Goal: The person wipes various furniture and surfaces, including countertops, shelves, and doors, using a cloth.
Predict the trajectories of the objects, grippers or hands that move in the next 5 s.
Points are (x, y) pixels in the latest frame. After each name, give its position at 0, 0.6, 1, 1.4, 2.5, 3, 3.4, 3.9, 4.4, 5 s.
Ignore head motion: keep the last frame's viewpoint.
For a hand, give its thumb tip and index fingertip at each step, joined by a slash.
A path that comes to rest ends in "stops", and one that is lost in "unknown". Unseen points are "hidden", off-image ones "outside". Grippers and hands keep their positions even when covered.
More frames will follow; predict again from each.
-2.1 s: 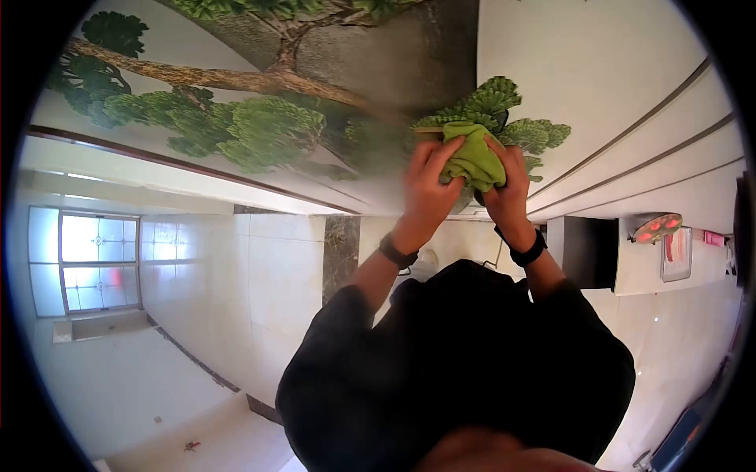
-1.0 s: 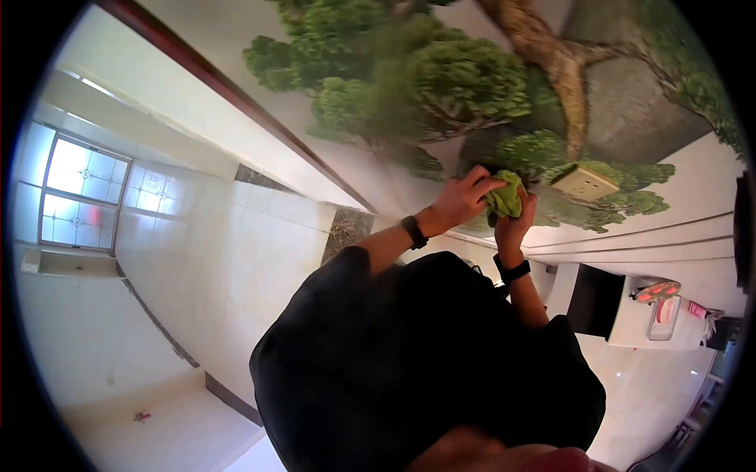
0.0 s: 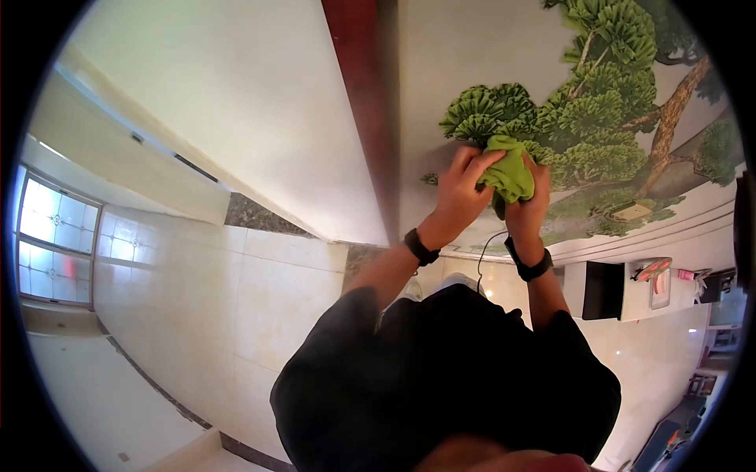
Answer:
green cleaning cloth: (507, 170) (526, 166) (577, 193) (590, 205) (394, 167) (397, 149) (407, 162) (437, 162) (378, 175) (378, 157)
left hand: (487, 179)/(498, 153) (507, 177)/(520, 148) (565, 202)/(581, 179) (580, 211)/(594, 192) (382, 180)/(380, 152) (385, 163)/(380, 130) (396, 174)/(395, 145) (418, 175)/(429, 145) (363, 187)/(364, 162) (361, 167)/(359, 145)
right hand: (508, 180)/(520, 151) (527, 181)/(541, 151) (574, 201)/(585, 179) (589, 208)/(600, 192) (402, 177)/(406, 147) (403, 158)/(410, 128) (415, 173)/(419, 144) (435, 170)/(449, 143) (388, 187)/(383, 159) (386, 168)/(388, 140)

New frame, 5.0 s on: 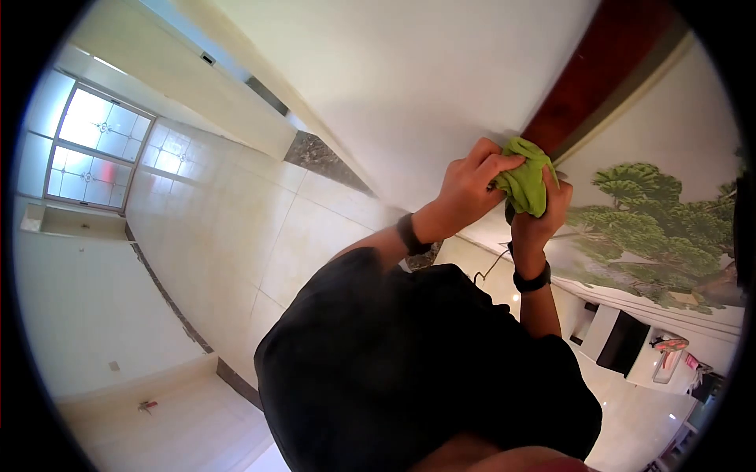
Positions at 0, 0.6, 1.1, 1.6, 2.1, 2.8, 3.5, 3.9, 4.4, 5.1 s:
green cleaning cloth: (526, 176) (394, 140) (280, 107) (246, 87) (286, 120) (271, 106) (170, 80) (163, 79) (177, 34) (169, 27)
left hand: (504, 178)/(517, 159) (375, 143)/(383, 122) (272, 117)/(264, 98) (250, 97)/(239, 73) (281, 126)/(277, 109) (269, 108)/(275, 93) (173, 84)/(164, 82) (165, 85)/(157, 80) (177, 40)/(170, 34) (170, 32)/(163, 27)
right hand: (523, 185)/(543, 163) (402, 151)/(409, 128) (291, 120)/(282, 93) (251, 97)/(240, 71) (297, 126)/(292, 105) (266, 107)/(277, 97) (176, 83)/(167, 74) (169, 80)/(161, 75) (181, 36)/(175, 31) (175, 26)/(168, 24)

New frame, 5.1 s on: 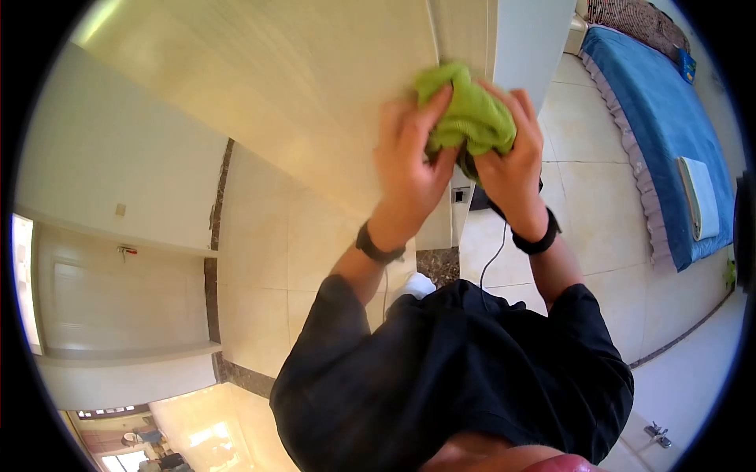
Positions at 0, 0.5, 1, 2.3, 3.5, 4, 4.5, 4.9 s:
green cleaning cloth: (467, 113) (453, 156) (331, 191) (473, 186) (596, 387) outside outside outside
left hand: (447, 134)/(446, 90) (443, 169)/(438, 138) (337, 204)/(314, 185) (462, 203)/(463, 170) (583, 392)/(604, 381) outside outside outside
right hand: (484, 129)/(475, 85) (458, 168)/(458, 130) (349, 204)/(327, 178) (479, 194)/(476, 164) (587, 393)/(610, 390) outside outside outside

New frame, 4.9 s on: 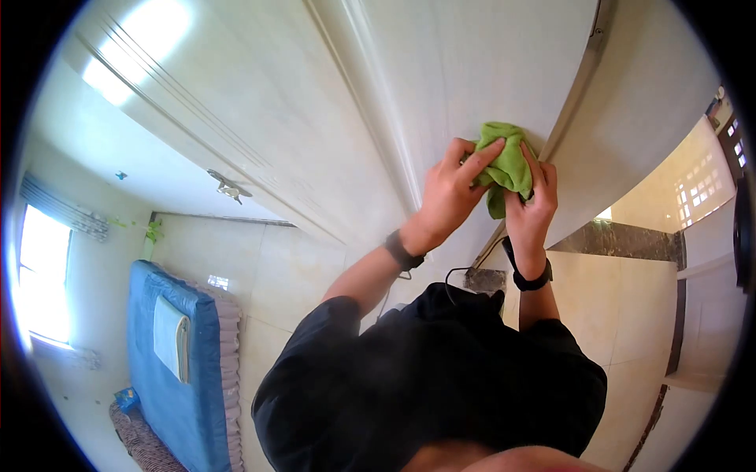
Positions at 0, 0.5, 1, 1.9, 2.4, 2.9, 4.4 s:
green cleaning cloth: (503, 160) (436, 196) (496, 168) (342, 181) (245, 166) (280, 162) (389, 218)
left hand: (490, 180)/(501, 144) (432, 209)/(425, 180) (483, 185)/(490, 148) (341, 194)/(332, 168) (256, 174)/(241, 155) (277, 175)/(266, 149) (375, 222)/(377, 206)
right hand: (515, 180)/(521, 144) (452, 210)/(442, 179) (507, 185)/(510, 146) (348, 189)/(343, 167) (246, 174)/(233, 153) (291, 171)/(286, 149) (402, 225)/(400, 207)

